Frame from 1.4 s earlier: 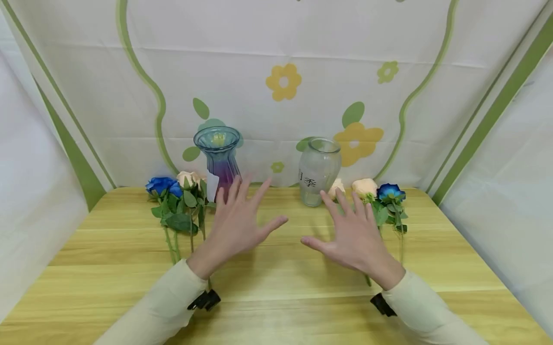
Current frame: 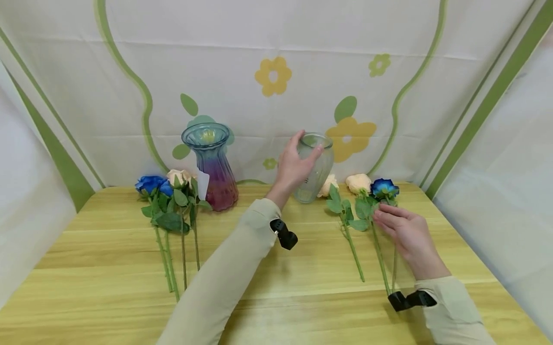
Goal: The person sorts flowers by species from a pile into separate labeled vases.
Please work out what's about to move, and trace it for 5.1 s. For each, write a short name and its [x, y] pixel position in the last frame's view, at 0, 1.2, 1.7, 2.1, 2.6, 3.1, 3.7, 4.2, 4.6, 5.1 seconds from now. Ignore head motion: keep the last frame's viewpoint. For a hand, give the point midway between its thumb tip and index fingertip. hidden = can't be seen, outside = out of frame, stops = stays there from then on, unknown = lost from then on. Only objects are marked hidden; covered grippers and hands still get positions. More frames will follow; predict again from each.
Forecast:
large peach rose with green stem: [369, 217] [367, 218] [391, 185] [416, 165] [422, 157] [425, 142] [404, 123] [388, 119] [375, 113] [359, 112]
right hand: [377, 208] [375, 227] [386, 200] [401, 176] [403, 155] [398, 136] [368, 128] [351, 128] [339, 129] [331, 138]

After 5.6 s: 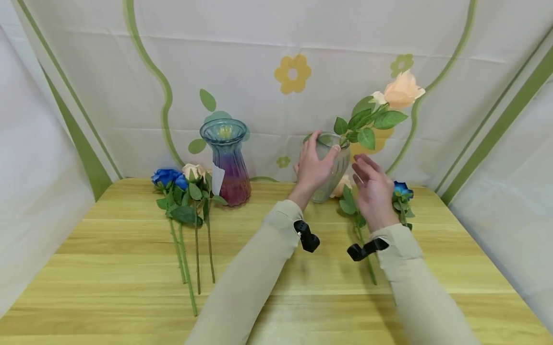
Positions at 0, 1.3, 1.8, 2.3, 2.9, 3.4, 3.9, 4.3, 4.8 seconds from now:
large peach rose with green stem: [355, 217] [355, 220] [353, 219] [361, 205] [410, 169] [453, 164] [439, 154] [434, 148] [417, 128]
right hand: [361, 154] [358, 236] [358, 233] [361, 218] [388, 181] [416, 160] [414, 151] [404, 143] [387, 129]

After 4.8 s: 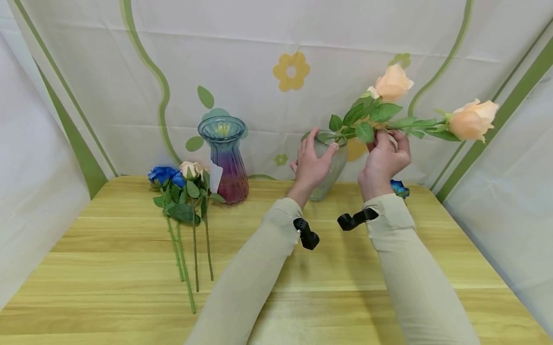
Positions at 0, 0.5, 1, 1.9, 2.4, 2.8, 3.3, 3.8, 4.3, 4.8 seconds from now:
large peach rose with green stem: [415, 127] [397, 121] [377, 123] stops
right hand: [385, 128] [370, 128] [349, 133] [354, 145] [346, 162] stops

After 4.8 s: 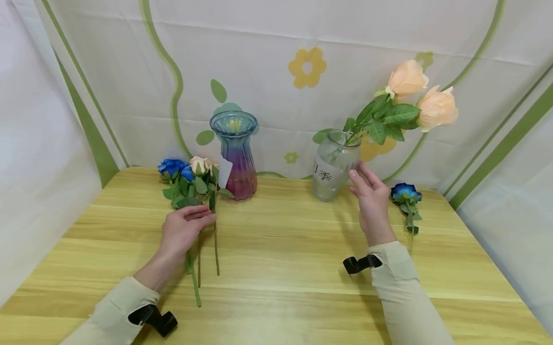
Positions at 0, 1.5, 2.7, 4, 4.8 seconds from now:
small peach rose with brown stem: [213, 204] [197, 178] [259, 143] [294, 105] [296, 105]
left hand: [211, 213] [223, 199] [295, 141] [323, 124] [322, 117]

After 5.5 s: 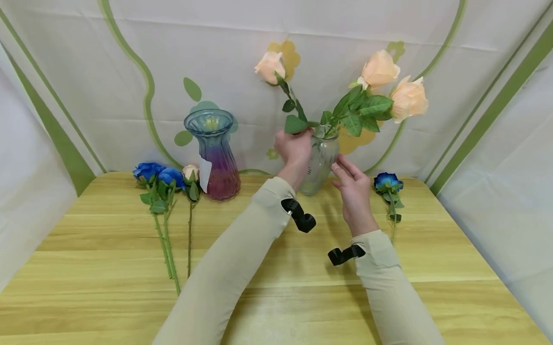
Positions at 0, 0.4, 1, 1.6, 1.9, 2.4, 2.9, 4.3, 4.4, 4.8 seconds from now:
small peach rose with brown stem: [294, 101] [298, 100] [309, 123] stops
small peach rose with brown stem: [191, 209] [191, 209] [191, 209] [191, 209] [191, 209] [191, 209] [186, 217] [167, 175] [164, 168] [160, 153]
left hand: [313, 127] [312, 128] [284, 146] [223, 178] [198, 195] [191, 210] [190, 215] [186, 184] [187, 178] [193, 160]

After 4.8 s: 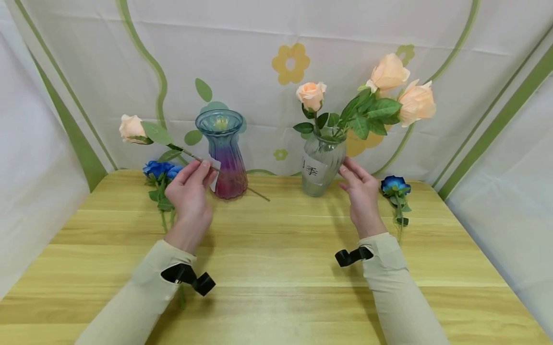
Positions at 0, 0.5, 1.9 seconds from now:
small peach rose with brown stem: [184, 151] [197, 144] [246, 104]
left hand: [203, 159] [216, 144] [271, 108]

